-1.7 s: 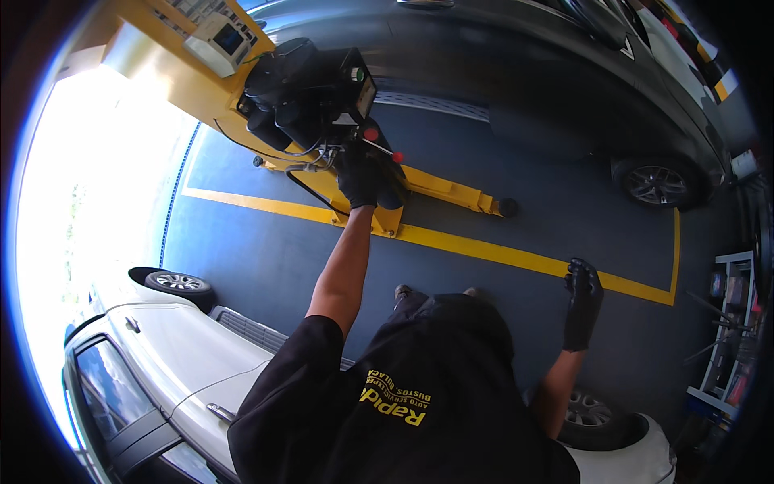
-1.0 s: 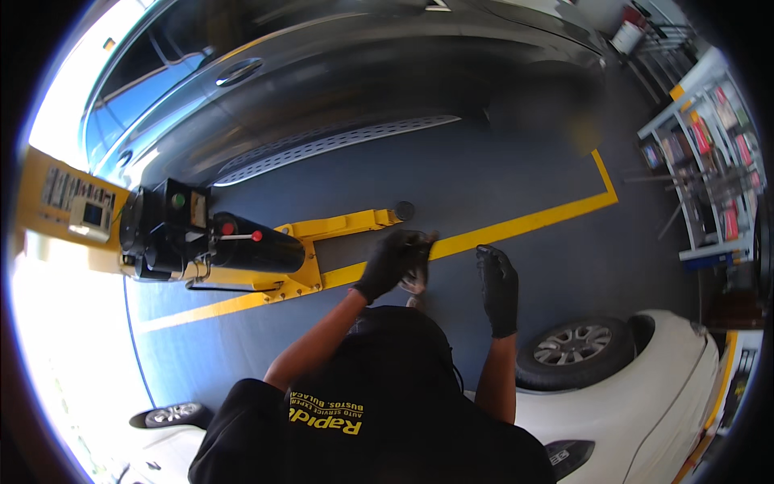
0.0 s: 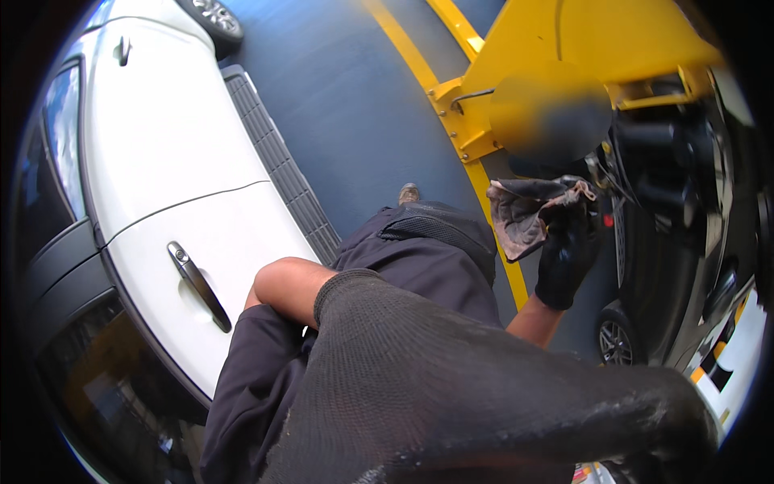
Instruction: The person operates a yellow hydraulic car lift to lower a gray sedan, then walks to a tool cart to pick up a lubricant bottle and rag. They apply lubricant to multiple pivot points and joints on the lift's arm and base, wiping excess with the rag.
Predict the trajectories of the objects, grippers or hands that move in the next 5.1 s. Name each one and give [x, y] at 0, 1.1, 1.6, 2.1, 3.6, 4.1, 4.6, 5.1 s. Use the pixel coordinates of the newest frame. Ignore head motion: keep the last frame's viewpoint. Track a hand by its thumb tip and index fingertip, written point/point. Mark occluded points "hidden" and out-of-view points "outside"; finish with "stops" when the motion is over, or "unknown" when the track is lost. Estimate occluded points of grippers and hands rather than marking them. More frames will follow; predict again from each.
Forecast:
dirty brownish-gray rag: [527, 213] outside hidden hidden hidden hidden hidden hidden
right hand: [559, 206]/[565, 187] outside unknown

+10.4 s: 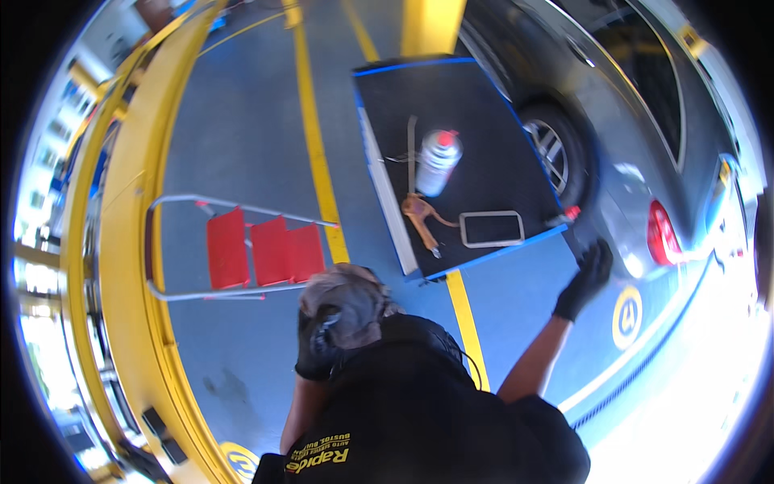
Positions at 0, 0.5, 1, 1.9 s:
dirty brownish-gray rag: [345, 304] [340, 304] [335, 307] [274, 462]
small black lubricant bottle with red nozzle: [560, 219] [560, 223] [524, 212] [264, 448]
left hand: [339, 311]/[340, 290] [342, 322]/[326, 311] [325, 324]/[319, 307] [286, 464]/[269, 457]
right hand: [596, 249]/[598, 242] [547, 221]/[572, 219] [496, 203]/[512, 189] [281, 462]/[253, 454]

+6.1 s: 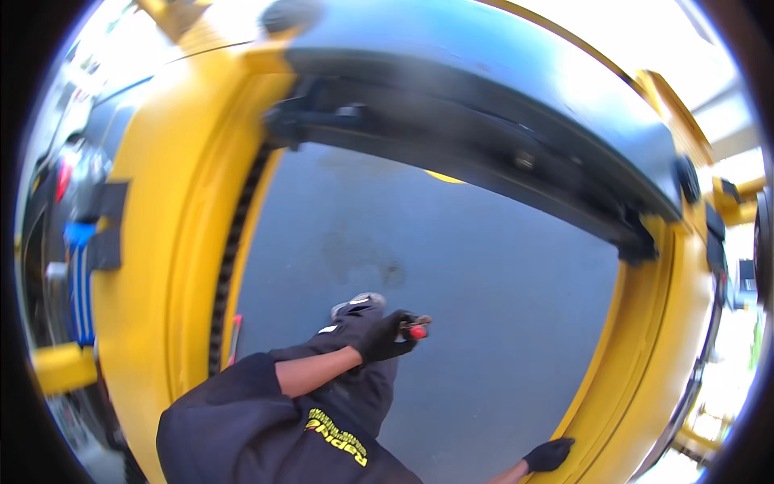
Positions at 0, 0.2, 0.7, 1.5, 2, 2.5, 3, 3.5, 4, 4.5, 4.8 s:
dirty brownish-gray rag: [415, 323] [398, 338] [257, 360] [166, 152] [208, 141] [197, 137] [212, 111] [263, 77] [254, 83] hidden hidden
small black lubricant bottle with red nozzle: [412, 330] [402, 340] [282, 362] [245, 198] [251, 177] [257, 173] [265, 171] [256, 169] [242, 160] [245, 166] [252, 170]
left hand: [413, 342]/[414, 323] [406, 358]/[394, 328] [281, 385]/[258, 347] [153, 145]/[152, 139] [187, 135]/[185, 130] [192, 128]/[190, 118] [214, 105]/[215, 90] [245, 74]/[246, 63] stops
right hand: [570, 438]/[564, 442] [581, 417]/[572, 424] [284, 377]/[277, 331] [241, 192]/[248, 186] [252, 161]/[251, 162] [261, 149]/[258, 155] [269, 150]/[267, 159] [250, 176]/[257, 155] [231, 164]/[248, 145] [233, 178]/[248, 151] [248, 170]/[255, 165]

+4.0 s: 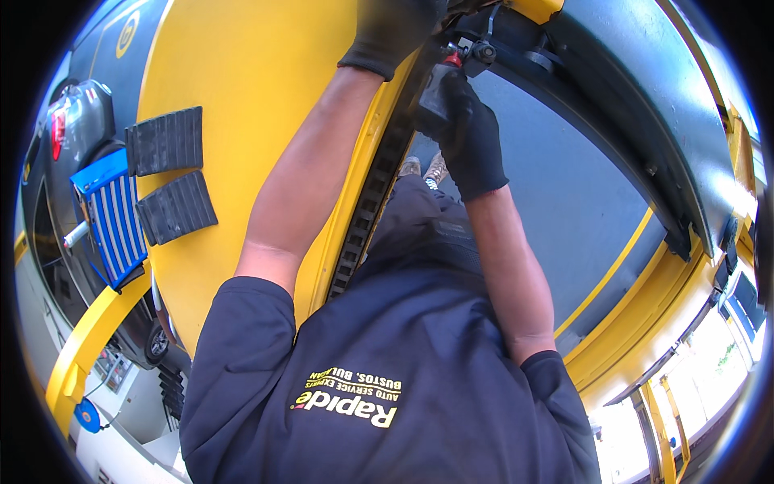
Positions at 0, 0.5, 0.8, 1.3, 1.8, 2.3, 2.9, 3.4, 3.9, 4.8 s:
dirty brownish-gray rag: [466, 6] hidden hidden hidden hidden hidden hidden hidden hidden [669, 134]
small black lubricant bottle with red nozzle: [437, 97] [435, 102] [432, 101] [428, 104] [428, 110] [434, 105] [432, 110] [434, 109] [519, 179] [656, 287]
left hand: outside outside outside outside outside outside outside outside outside [680, 133]/[676, 115]
right hand: [427, 102]/[436, 75] [419, 114]/[434, 81] [429, 102]/[430, 93] [442, 96]/[430, 106] [440, 103]/[429, 107] [449, 88]/[431, 99] [445, 96]/[430, 104] [442, 99]/[432, 98] [527, 190]/[532, 162] [655, 293]/[657, 291]

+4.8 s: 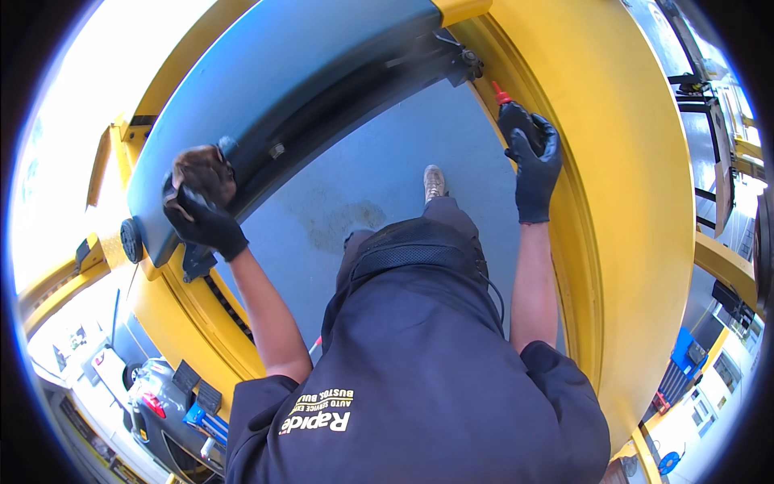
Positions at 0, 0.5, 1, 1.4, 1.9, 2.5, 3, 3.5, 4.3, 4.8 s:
dirty brownish-gray rag: [203, 177] [198, 136] [195, 141] [193, 142] [194, 149] [275, 62] [279, 45] [270, 72] [260, 126] [257, 133]
small black lubricant bottle with red nozzle: [516, 122] [494, 94] [495, 84] [494, 83] [516, 89] outside outside outside stops
left hand: [182, 193]/[180, 185] [170, 134]/[177, 122] [168, 142]/[171, 131] [175, 144]/[172, 133] [173, 152]/[169, 143] [258, 70]/[254, 52] [272, 54]/[267, 41] [250, 68]/[246, 79] [229, 117]/[233, 132] [224, 124]/[231, 134]
right hand: [518, 131]/[532, 119] [493, 101]/[511, 85] [496, 94]/[508, 72] [498, 97]/[508, 74] [521, 94]/[531, 80] outside outside outside outside outside

